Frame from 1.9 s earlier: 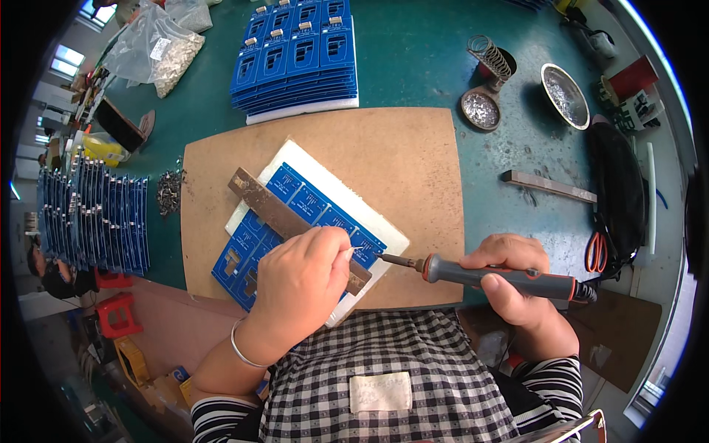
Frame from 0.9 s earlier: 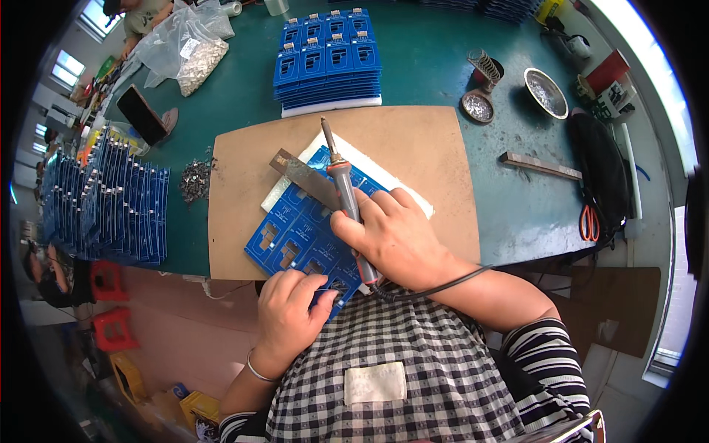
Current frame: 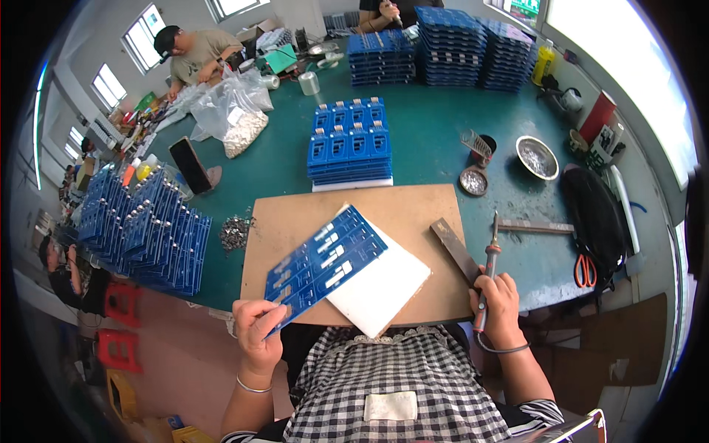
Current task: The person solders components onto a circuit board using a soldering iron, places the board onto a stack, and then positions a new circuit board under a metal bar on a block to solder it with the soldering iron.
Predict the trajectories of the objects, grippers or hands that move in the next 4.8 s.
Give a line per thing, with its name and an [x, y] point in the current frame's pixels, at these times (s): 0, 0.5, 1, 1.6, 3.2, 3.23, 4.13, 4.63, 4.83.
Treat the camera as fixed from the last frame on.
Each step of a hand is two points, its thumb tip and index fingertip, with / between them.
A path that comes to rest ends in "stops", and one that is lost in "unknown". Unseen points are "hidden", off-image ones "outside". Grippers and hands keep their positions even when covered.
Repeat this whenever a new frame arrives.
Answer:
grey and red soldering iron: [490, 269] [451, 221] [392, 252] [356, 269] [399, 217] [403, 219] [409, 237] [465, 267] [493, 291]
blue circuit board panel: [326, 261] [332, 267] [310, 281] [299, 303] [320, 266] [324, 267] [331, 263] [331, 264] [323, 270]
left hand: [282, 316]/[284, 309] [260, 296]/[268, 287] [258, 291]/[259, 278] [292, 310]/[262, 278] [284, 274]/[295, 269] [289, 271]/[297, 266] [330, 289]/[304, 260] [356, 309]/[333, 286] [357, 312]/[339, 293]
right hand: [473, 296]/[477, 286] [418, 267]/[437, 246] [386, 283]/[379, 275] [356, 299]/[346, 293] [368, 263]/[383, 255] [369, 263]/[385, 254] [378, 272]/[390, 261] [447, 330]/[456, 288] [546, 320]/[513, 273]

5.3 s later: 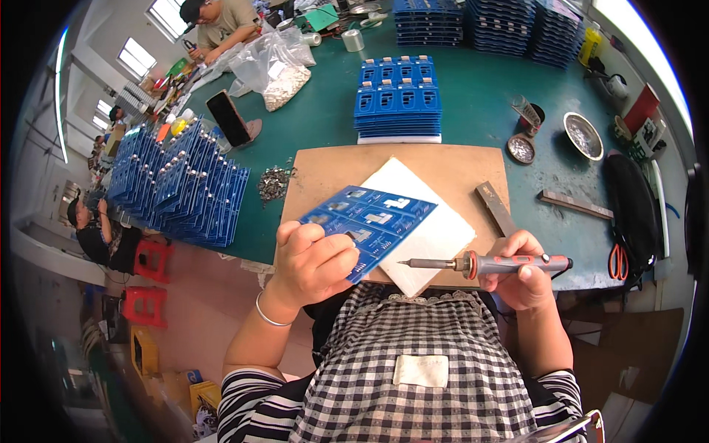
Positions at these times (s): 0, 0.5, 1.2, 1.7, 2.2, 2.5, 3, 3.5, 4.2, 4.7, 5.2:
grey and red soldering iron: [487, 265] [479, 271] [457, 268] [450, 266] [450, 261] [449, 261] [496, 210] [566, 200] [577, 213] [581, 209] [585, 209]
blue circuit board panel: [360, 227] [350, 233] [350, 235] [349, 236] [350, 237] [351, 238] [352, 220] [340, 194] [346, 191] [150, 160] [80, 187]
right hand: [524, 269]/[506, 254] [515, 277]/[497, 255] [484, 281]/[465, 259] [477, 278]/[459, 258] [479, 271]/[460, 251] [479, 269]/[460, 250] [527, 230]/[509, 204] [591, 219]/[582, 208] [588, 232]/[584, 219] [594, 232]/[587, 221] [599, 232]/[590, 227]

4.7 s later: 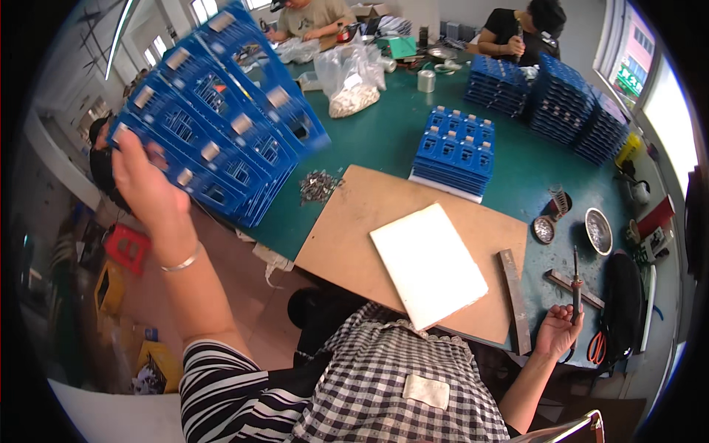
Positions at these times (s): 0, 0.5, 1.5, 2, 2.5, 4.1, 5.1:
blue circuit board panel: [219, 116] [126, 107] [201, 113] [185, 103] hidden hidden hidden
white padded wooden block: [429, 265] [429, 265] [429, 265] [429, 265] [429, 265] [449, 263] [434, 138]
left hand: [120, 131]/[136, 121] [104, 69]/[87, 77] [215, 99]/[205, 90] [159, 118]/[164, 112] [253, 171]/[291, 162] [62, 231]/[74, 188] [377, 119]/[385, 131]
right hand: [583, 314]/[579, 304] [587, 315]/[580, 309] [580, 308]/[574, 299] [579, 300]/[572, 288] [495, 299]/[489, 274] [499, 283]/[510, 265] [474, 142]/[474, 148]

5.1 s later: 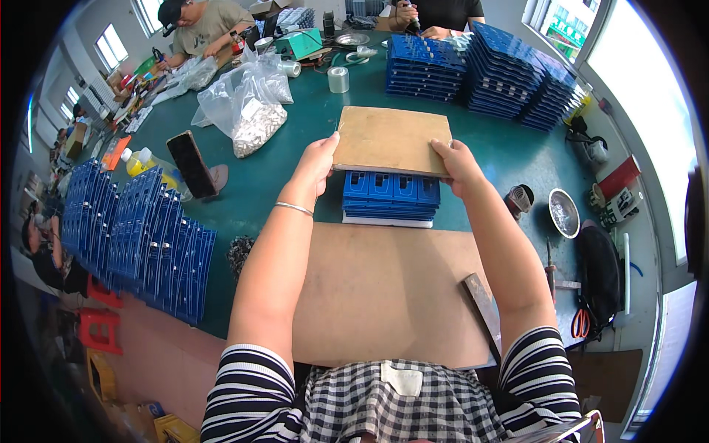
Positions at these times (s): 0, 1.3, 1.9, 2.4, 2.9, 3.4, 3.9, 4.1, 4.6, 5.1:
blue circuit board panel: hidden [311, 293] [339, 264] [389, 307] [374, 310] stops
flat rusty metal bar: [485, 313] [485, 313] [485, 313] [485, 313] [485, 313] [485, 313] [485, 313] [485, 313] [476, 288] [449, 284]
white padded wooden block: [393, 141] [309, 234] [345, 246] [404, 309] [387, 307] [384, 301] stops
left hand: [337, 133]/[346, 142] [274, 255]/[303, 220] [321, 237]/[359, 207] [423, 317]/[436, 280] [408, 332]/[426, 304] [407, 333]/[426, 283] [394, 293]/[406, 255] [345, 274]/[349, 267] [370, 305]/[376, 289] [368, 307]/[376, 291]
right hand: [432, 140]/[433, 144] [370, 228]/[370, 220] [340, 271]/[358, 223] [403, 335]/[414, 307] [432, 349]/[434, 341] [423, 321]/[423, 302] [420, 317]/[410, 296] [422, 315]/[412, 295] [463, 307]/[472, 271] [461, 316]/[473, 302]

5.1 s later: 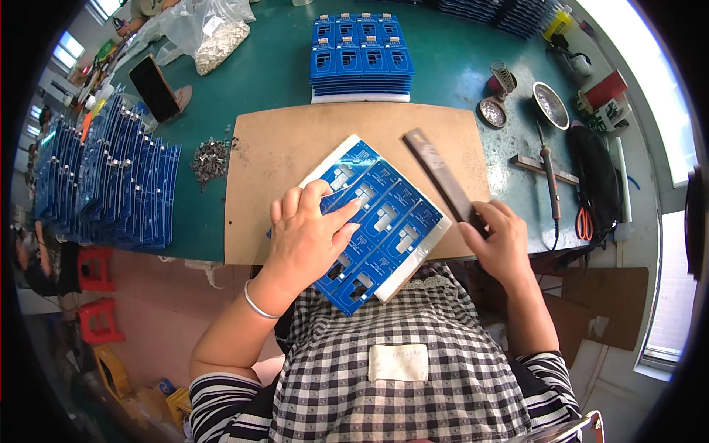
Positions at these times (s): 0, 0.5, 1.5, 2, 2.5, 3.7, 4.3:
grey and red soldering iron: [548, 171] [548, 171] [540, 162] [583, 179] [483, 285] [467, 295] [463, 291]
flat rusty metal bar: [445, 183] [376, 184] [371, 200] stops
thin solder wire: [339, 194] [336, 195] [307, 241] [335, 278] [361, 281] hidden hidden
left hand: [349, 228]/[355, 207] [348, 229]/[353, 206] [295, 245]/[297, 240] [327, 285]/[321, 283] [336, 289]/[339, 289] [355, 293]/[354, 294] [356, 289]/[356, 287]
right hand: [461, 226]/[472, 208] [394, 225]/[410, 203] [550, 200]/[532, 187] [594, 218]/[583, 215] [504, 299]/[506, 271] [479, 297]/[473, 284] [475, 292]/[470, 280]

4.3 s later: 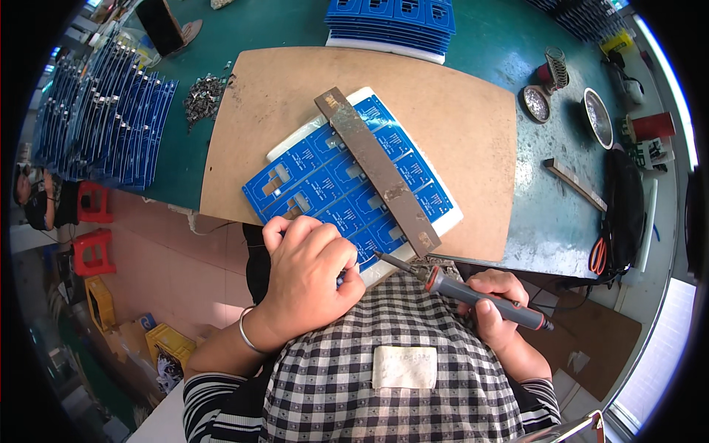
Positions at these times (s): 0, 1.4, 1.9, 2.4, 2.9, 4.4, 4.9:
grey and red soldering iron: [460, 291] [461, 290] [458, 283] [459, 275] [448, 272] [444, 265] [442, 261]
thin solder wire: hidden [369, 251] [369, 246] [352, 237] [356, 239] [357, 229] [356, 221]
left hand: [342, 269]/[343, 269] [352, 256]/[350, 259] [352, 249]/[351, 253] [335, 249]/[330, 248] [334, 255]/[334, 262] [339, 240]/[339, 246] [339, 232]/[338, 240]
right hand: [475, 305]/[472, 288] [473, 311]/[475, 285] [472, 310]/[474, 279] [476, 299]/[480, 273] [463, 295]/[466, 271] [458, 289]/[465, 262] [456, 285]/[462, 259]

